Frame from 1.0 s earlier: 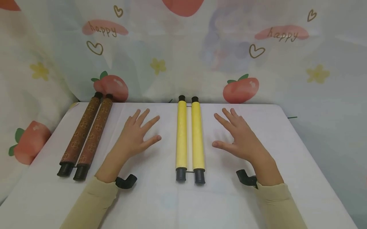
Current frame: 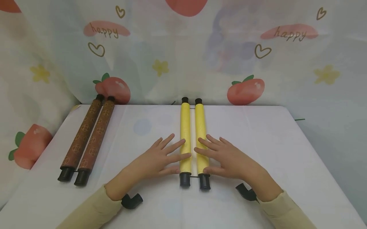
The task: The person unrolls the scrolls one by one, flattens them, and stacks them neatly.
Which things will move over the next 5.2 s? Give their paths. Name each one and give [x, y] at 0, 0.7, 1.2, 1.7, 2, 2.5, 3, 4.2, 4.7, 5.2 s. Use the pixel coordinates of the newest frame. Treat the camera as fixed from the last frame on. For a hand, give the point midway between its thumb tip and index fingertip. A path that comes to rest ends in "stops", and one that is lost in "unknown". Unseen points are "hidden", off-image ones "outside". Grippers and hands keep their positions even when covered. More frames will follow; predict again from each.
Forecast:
left hand: [191, 163] [190, 163] [188, 163] [186, 163] [186, 164] [185, 165] [182, 164] [178, 163] stops
right hand: [206, 161] [208, 165] [207, 164] [209, 164] [209, 165] [209, 163] [211, 162] [214, 162] stops

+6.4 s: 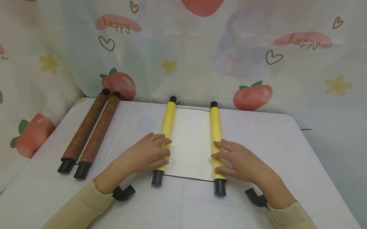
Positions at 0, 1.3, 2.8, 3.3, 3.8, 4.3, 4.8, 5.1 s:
left hand: [174, 159] [170, 159] [165, 155] [163, 155] [161, 155] stops
right hand: [221, 164] [222, 164] [222, 162] [223, 163] [224, 163] [225, 163] [227, 164] [228, 162]

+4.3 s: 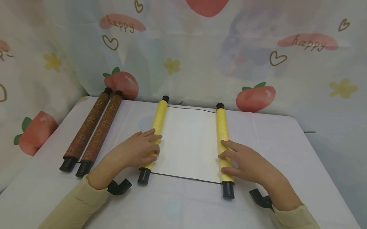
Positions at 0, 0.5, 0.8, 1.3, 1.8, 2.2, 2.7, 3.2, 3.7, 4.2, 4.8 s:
right hand: [227, 165] [229, 165] [230, 163] [232, 164] [234, 162] [234, 165] [234, 164] [230, 169] [235, 169] stops

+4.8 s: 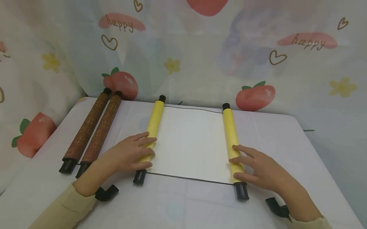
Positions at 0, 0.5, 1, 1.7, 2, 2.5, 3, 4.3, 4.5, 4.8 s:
left hand: [159, 161] [157, 161] [156, 160] [151, 158] [149, 156] [148, 155] [145, 153] [139, 151] stops
right hand: [238, 170] [241, 171] [242, 170] [243, 170] [243, 168] [246, 168] [247, 167] [252, 169] [254, 168] [257, 168]

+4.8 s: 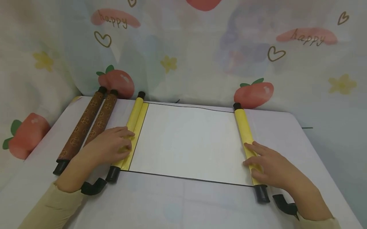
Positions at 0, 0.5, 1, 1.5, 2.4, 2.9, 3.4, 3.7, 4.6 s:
right hand: [255, 167] [256, 167] [256, 167] [259, 167] [266, 168] [270, 167] [264, 159] [233, 145] [121, 124]

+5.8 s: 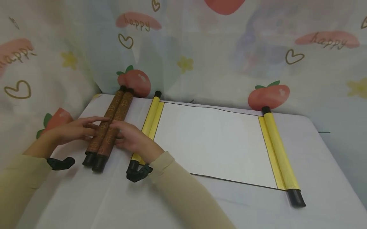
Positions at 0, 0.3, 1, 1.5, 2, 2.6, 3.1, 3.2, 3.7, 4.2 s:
brown patterned scroll: [111, 127] [110, 129] [115, 124] [134, 121] [154, 121] [176, 122] [192, 123] [195, 123] [203, 124] [205, 126]
left hand: [111, 127] [110, 130] [117, 127] [136, 126] [155, 128] [179, 129] [194, 129] [197, 129] [205, 131] [205, 135]
right hand: [118, 124] [116, 126] [120, 126] [141, 124] [161, 126] [184, 128] [200, 130] [203, 130] [211, 130] [213, 134]

